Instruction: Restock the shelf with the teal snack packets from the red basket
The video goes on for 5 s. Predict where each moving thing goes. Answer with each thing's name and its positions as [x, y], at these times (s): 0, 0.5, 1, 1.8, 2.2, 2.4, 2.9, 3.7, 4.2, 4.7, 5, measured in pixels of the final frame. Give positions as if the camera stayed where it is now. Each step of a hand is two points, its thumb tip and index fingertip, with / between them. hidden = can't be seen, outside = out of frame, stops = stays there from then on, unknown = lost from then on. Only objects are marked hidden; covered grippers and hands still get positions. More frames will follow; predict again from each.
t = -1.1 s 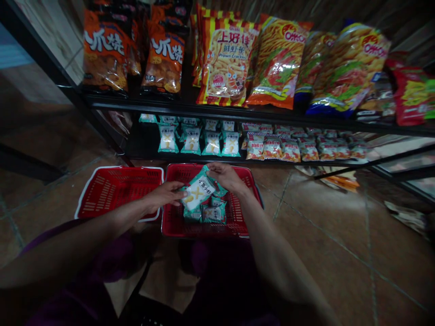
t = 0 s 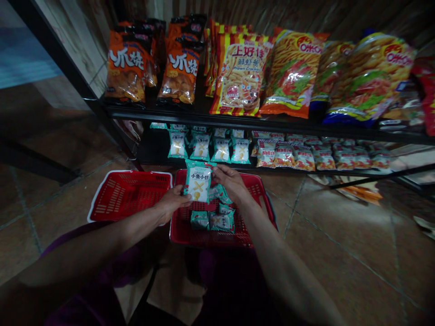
teal snack packet: [198, 183] [200, 184] [196, 188] [187, 176] [187, 177] [188, 175] [184, 174] [186, 173] [186, 169] [193, 168] [186, 168]
left hand: [194, 196]/[192, 189] [195, 192]/[192, 180] [194, 179]/[195, 179] [181, 169]/[182, 171] [179, 168]/[180, 169] [188, 173]/[188, 170] [184, 172]/[185, 167] [183, 169]/[187, 167] [185, 167]/[183, 165] [184, 172]/[183, 172] [181, 163]/[186, 168]
right hand: [213, 169]/[212, 171] [213, 167]/[213, 168] [206, 167]/[206, 170] [198, 180]/[197, 172] [195, 181]/[195, 177] [196, 180]/[195, 177] [195, 181]/[198, 179] [198, 176]/[202, 181] [198, 177]/[204, 179] [200, 181]/[200, 181] [194, 189]/[188, 189]

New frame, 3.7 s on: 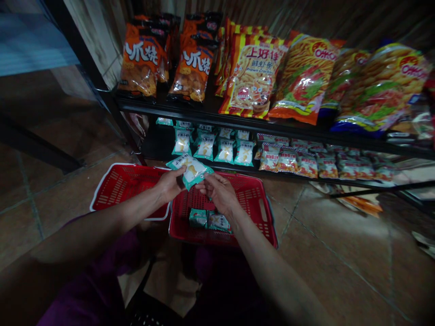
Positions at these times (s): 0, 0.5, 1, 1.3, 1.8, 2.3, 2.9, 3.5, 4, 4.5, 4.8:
teal snack packet: [190, 170] [191, 166] [198, 165] [191, 165] [184, 162] [183, 161] [185, 162] [185, 163] [182, 165] [185, 168] [189, 170]
left hand: [188, 166]/[192, 164] [190, 164]/[188, 162] [189, 169]/[188, 169] [187, 159]/[191, 165] [188, 158]/[186, 158] [185, 156]/[183, 153] [185, 154]/[188, 153] [176, 148]/[183, 151] [170, 148]/[176, 152] [172, 150]/[176, 157] [172, 156]/[178, 161]
right hand: [203, 174]/[206, 179] [203, 175]/[208, 177] [204, 178]/[204, 178] [198, 186]/[192, 185] [191, 188]/[186, 190] [191, 184]/[189, 182] [197, 175]/[198, 176] [193, 182]/[203, 188] [192, 181]/[194, 187] [194, 181]/[196, 185] [197, 179]/[203, 182]

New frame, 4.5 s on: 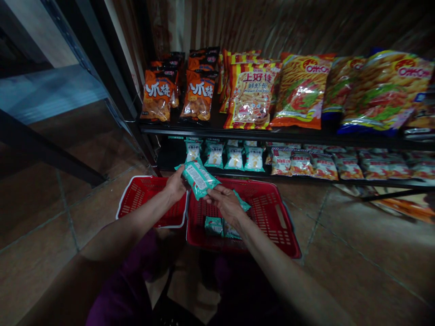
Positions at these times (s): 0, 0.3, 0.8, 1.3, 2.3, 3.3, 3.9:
teal snack packet: [198, 178] [201, 180] [202, 178] [195, 183] [196, 184] [197, 186] [195, 188]
right hand: [207, 190]/[209, 193] [210, 188]/[215, 191] [211, 190]/[216, 194] [206, 194]/[210, 197] [217, 184]/[218, 188] unknown

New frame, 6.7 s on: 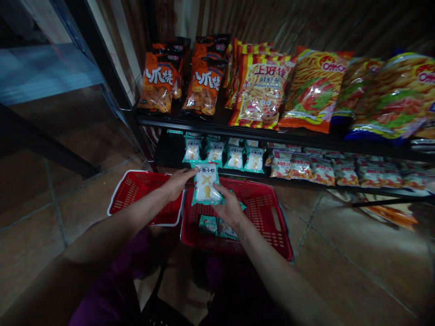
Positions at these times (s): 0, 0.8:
right hand: [212, 185]/[205, 181] [203, 189]/[203, 183]

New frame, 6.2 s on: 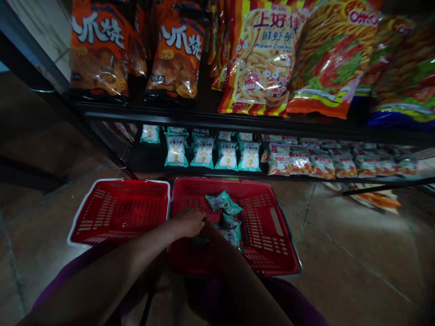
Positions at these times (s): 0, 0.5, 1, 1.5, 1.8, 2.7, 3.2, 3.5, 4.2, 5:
teal snack packet: [200, 238] [206, 225] [213, 208] [204, 203] [201, 197] [201, 183] [195, 187] [189, 181] [187, 179] [184, 177]

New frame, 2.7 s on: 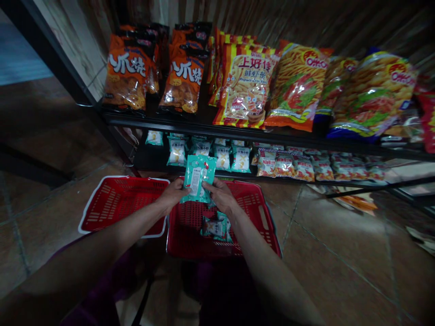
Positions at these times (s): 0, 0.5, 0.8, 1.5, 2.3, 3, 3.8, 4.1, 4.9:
teal snack packet: [198, 179] [194, 182] [190, 177] [187, 176] [185, 174] [181, 175] [183, 177] [184, 179] [190, 186]
left hand: [194, 189]/[192, 186] [191, 181]/[191, 178] [188, 178]/[188, 176] [185, 174]/[184, 173] [186, 174]/[183, 171] [183, 169]/[179, 167] [173, 159]/[174, 164] [176, 161]/[176, 165] [184, 171]/[182, 169]
right hand: [202, 183]/[201, 178] [198, 187]/[196, 180] [196, 185]/[194, 180] [192, 192]/[194, 173] [194, 191]/[193, 174] [193, 187]/[189, 181] [194, 185]/[193, 181] [195, 183]/[193, 180] [200, 180]/[197, 179]

